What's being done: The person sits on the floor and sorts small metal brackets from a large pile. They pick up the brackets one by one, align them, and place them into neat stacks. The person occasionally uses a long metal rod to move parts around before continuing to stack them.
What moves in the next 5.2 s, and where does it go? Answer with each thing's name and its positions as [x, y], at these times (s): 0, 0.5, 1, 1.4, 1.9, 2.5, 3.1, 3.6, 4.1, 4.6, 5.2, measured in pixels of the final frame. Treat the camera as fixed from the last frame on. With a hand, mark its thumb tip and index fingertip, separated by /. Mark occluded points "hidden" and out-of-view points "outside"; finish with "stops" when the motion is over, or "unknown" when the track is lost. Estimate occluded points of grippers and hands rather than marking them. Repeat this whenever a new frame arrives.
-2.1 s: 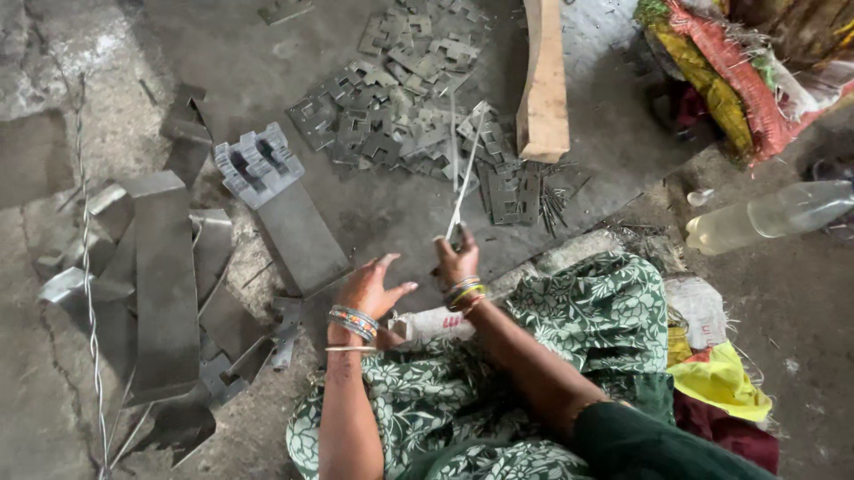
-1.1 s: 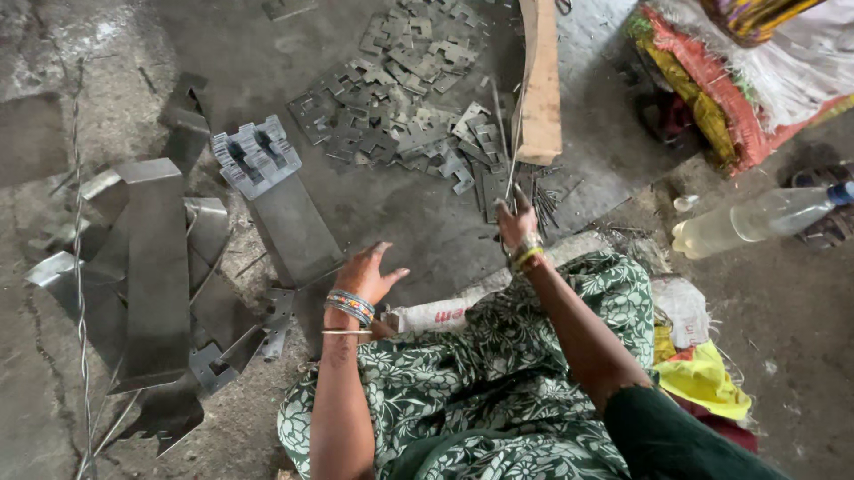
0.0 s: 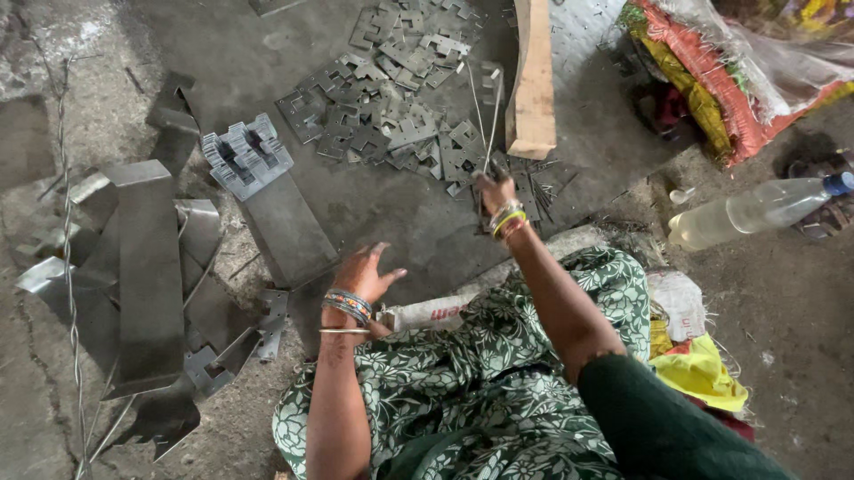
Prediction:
long bent metal wire rod with hooked ends: [488, 144] [491, 150] [505, 79] [470, 75] [434, 152] [456, 185] [500, 150] [534, 102] [545, 105] stops
left hand: [404, 272]/[385, 244] [405, 272]/[387, 243] [395, 288]/[375, 260] [398, 295]/[379, 269] [407, 289]/[390, 259] [411, 280]/[391, 253] [411, 280]/[395, 253] [403, 289]/[385, 262] [405, 297]/[389, 267] [407, 296]/[392, 266] [411, 287]/[396, 260]
right hand: [469, 161]/[483, 145] [477, 181]/[485, 160] [486, 109]/[504, 91] [460, 98]/[469, 96] [435, 180]/[442, 152] [534, 214]/[526, 195] [486, 197]/[507, 179] [547, 161]/[556, 136] [500, 178]/[494, 164] [438, 212]/[444, 182] [518, 207]/[536, 203]

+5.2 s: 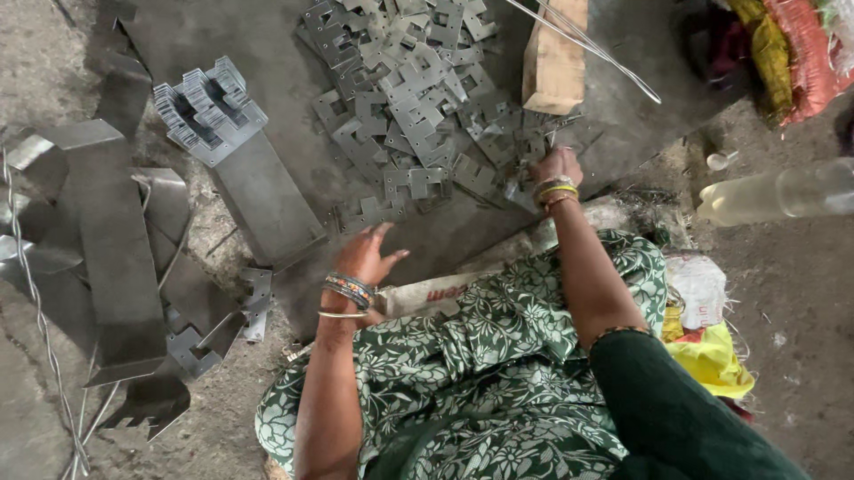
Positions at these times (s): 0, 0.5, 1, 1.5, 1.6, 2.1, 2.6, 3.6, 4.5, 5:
small stack of flat notched metal brackets: [523, 191] [470, 172] [389, 216] [381, 212] [378, 210] [373, 205] [366, 199] [360, 206] [366, 203] [372, 206]
dark notched metal bracket: hidden hidden hidden [422, 184] [414, 180] [429, 162] hidden hidden hidden hidden
left hand: [407, 253]/[391, 222] [384, 196]/[409, 201] [353, 188]/[390, 187] [355, 184]/[384, 182] [356, 184]/[384, 187] [348, 179]/[380, 183] [354, 162]/[360, 166] [344, 177]/[351, 173] [366, 190]/[366, 184] [347, 187]/[354, 183]
right hand: [530, 160]/[551, 155] [486, 167]/[485, 152] [484, 192]/[488, 166] [439, 188]/[425, 160] [427, 187]/[410, 157] [425, 161]/[428, 145] [426, 128]/[421, 125] [406, 141]/[412, 132] [430, 122]/[412, 96] [427, 157]/[418, 139]

